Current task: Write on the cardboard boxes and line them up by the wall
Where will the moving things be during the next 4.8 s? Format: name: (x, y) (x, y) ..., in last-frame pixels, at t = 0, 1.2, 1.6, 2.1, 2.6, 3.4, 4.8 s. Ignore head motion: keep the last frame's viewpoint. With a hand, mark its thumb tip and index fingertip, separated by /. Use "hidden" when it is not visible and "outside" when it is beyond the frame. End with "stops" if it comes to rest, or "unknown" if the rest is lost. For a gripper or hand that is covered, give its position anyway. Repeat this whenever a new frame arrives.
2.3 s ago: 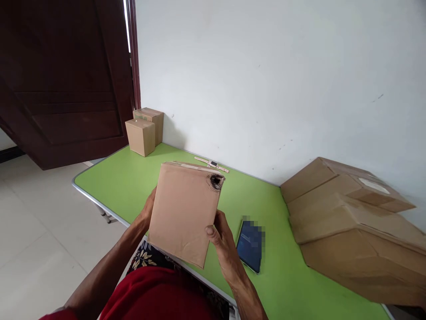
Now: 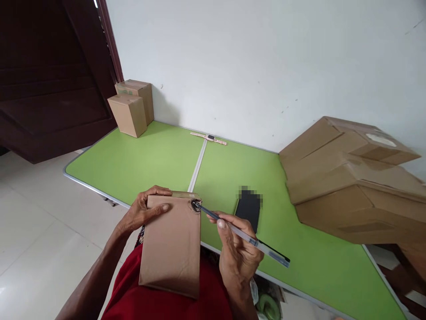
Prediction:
plain taped cardboard box with a corner hole: (171, 244) (171, 252) (171, 254) (170, 247) (171, 248) (170, 246) (169, 242)
black and grey pen: (243, 235) (214, 215) (215, 214) (273, 232) (236, 227) (263, 194) (210, 191)
left hand: (170, 205)/(172, 197) (188, 202)/(179, 203) (187, 202)/(180, 206) (186, 216)/(182, 198) (186, 216)/(185, 198) (184, 214)/(180, 198) (183, 211)/(178, 197)
right hand: (217, 220)/(217, 217) (200, 206)/(200, 199) (198, 204)/(199, 199) (254, 213)/(238, 204) (205, 213)/(202, 208) (233, 189)/(226, 198) (243, 212)/(245, 216)

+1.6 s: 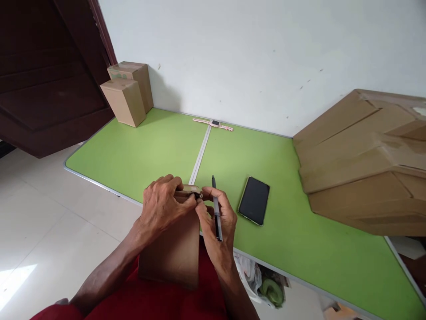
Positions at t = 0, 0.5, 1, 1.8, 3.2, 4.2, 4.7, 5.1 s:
plain taped cardboard box with a corner hole: (171, 247) (171, 240) (172, 241) (171, 239) (170, 235) (162, 245) (161, 245) (169, 237)
black and grey pen: (216, 209) (284, 233) (241, 225) (273, 186) (212, 182) stops
smartphone: (254, 200) (254, 200) (254, 200) hidden (253, 202) (193, 217) (196, 219) (246, 194)
left hand: (187, 195)/(179, 200) (185, 210)/(182, 191) (186, 210)/(184, 191) (184, 208)/(180, 192) (182, 204)/(178, 190) (178, 202)/(181, 188) (179, 205)/(180, 187) (176, 203)/(176, 183)
right hand: (199, 199)/(200, 192) (261, 209)/(242, 198) (205, 208)/(202, 203) (237, 180)/(230, 190) (249, 203)/(251, 207) (221, 212)/(181, 216) (224, 215)/(183, 220) (271, 196)/(237, 193)

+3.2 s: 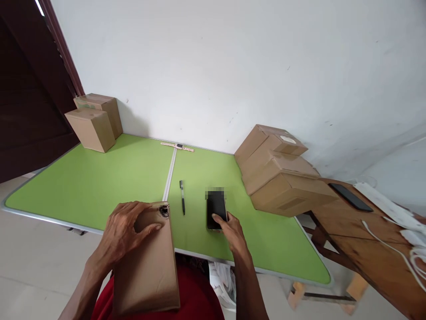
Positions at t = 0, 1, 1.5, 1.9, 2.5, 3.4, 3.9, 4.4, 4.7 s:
plain taped cardboard box with a corner hole: (148, 260) (139, 274) (139, 274) (147, 262) (147, 263) (146, 261) (118, 238) (110, 190) (92, 180)
smartphone: (216, 210) (167, 231) (170, 232) (207, 203) stops
left hand: (158, 223)/(152, 210) (153, 222)/(155, 207) (155, 224)/(154, 206) (152, 223)/(150, 203) (152, 223)/(150, 203) (105, 237)/(101, 213) (75, 230)/(114, 217) (47, 213)/(88, 201) (83, 197)/(83, 192)
right hand: (212, 212)/(215, 215) (189, 222)/(157, 234) (191, 223)/(158, 237) (222, 201)/(202, 204) (211, 200)/(206, 205) (197, 235)/(199, 216) (160, 213)/(151, 189) (143, 172)/(129, 175) (117, 189)/(118, 179)

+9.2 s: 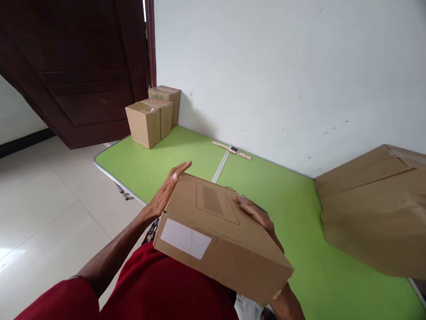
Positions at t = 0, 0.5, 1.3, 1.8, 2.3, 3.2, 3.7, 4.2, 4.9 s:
flat printed cardboard box: (220, 236) (220, 216) (197, 259) (202, 253) (203, 242) (198, 246) (197, 246) (193, 246) (193, 246)
black and grey pen: (227, 196) (227, 196) (227, 196) (227, 196) (214, 199) (228, 215) (242, 226) (229, 229) (215, 232)
left hand: (175, 173)/(189, 162) (177, 196)/(190, 172) (191, 219)/(183, 201) (192, 216)/(187, 200) (189, 231)/(181, 194) (186, 231)/(184, 197) stops
right hand: (238, 232)/(241, 204) (232, 229)/(225, 213) (199, 220)/(209, 209) (220, 212)/(219, 207) (230, 199)/(220, 199) (221, 218)/(219, 213) (233, 227)/(226, 218) (229, 221)/(215, 214) (202, 224)/(198, 220)

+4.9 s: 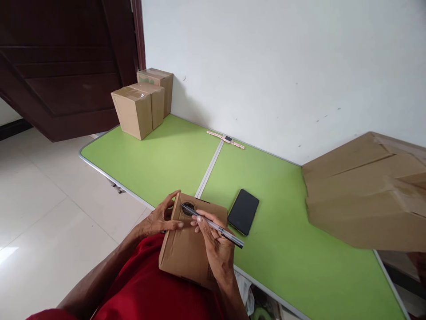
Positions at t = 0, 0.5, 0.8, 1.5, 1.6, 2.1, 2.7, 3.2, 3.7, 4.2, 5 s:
flat printed cardboard box: (192, 242) (195, 243) (194, 241) (191, 241) (192, 240) (191, 241) (190, 241) (187, 239) (184, 260) (183, 264) (184, 266)
black and grey pen: (213, 226) (235, 217) (238, 181) (233, 193) stops
smartphone: (244, 212) (244, 212) (244, 212) (245, 207) (248, 206) (246, 203) (268, 243) (247, 256) (194, 216) (190, 221) (197, 223)
left hand: (183, 225)/(180, 191) (182, 224)/(181, 192) (181, 220)/(179, 190) (179, 218)/(177, 190) (179, 217)/(176, 189) (179, 216)/(176, 189) (181, 216)/(177, 189) (182, 217)/(178, 190) (176, 220)/(184, 191) stops
right hand: (199, 217)/(195, 213) (221, 206)/(216, 208) (235, 183)/(227, 177) (236, 202)/(243, 198) (231, 205)/(251, 212) (229, 207)/(249, 209) (257, 239)/(259, 243) (233, 256)/(227, 238) (217, 206)/(179, 205) (210, 211)/(178, 208) (210, 212)/(180, 213)

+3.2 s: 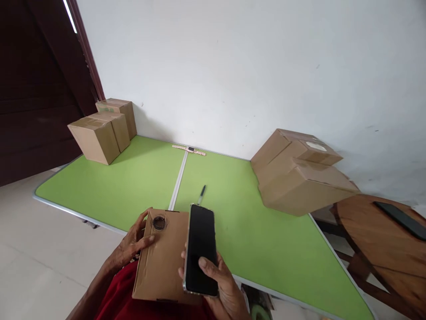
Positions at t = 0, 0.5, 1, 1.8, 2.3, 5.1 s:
flat printed cardboard box: (163, 256) (159, 278) (157, 283) (159, 284) (158, 289) (182, 230)
smartphone: (201, 250) (133, 224) (135, 230) (148, 230) (145, 231) (147, 234)
left hand: (154, 234)/(150, 208) (145, 237)/(155, 207) stops
right hand: (199, 256)/(196, 242) (178, 212)/(146, 221) (174, 219)/(147, 225) (174, 220)/(149, 230) (177, 223)/(148, 232) (171, 225)/(137, 244)

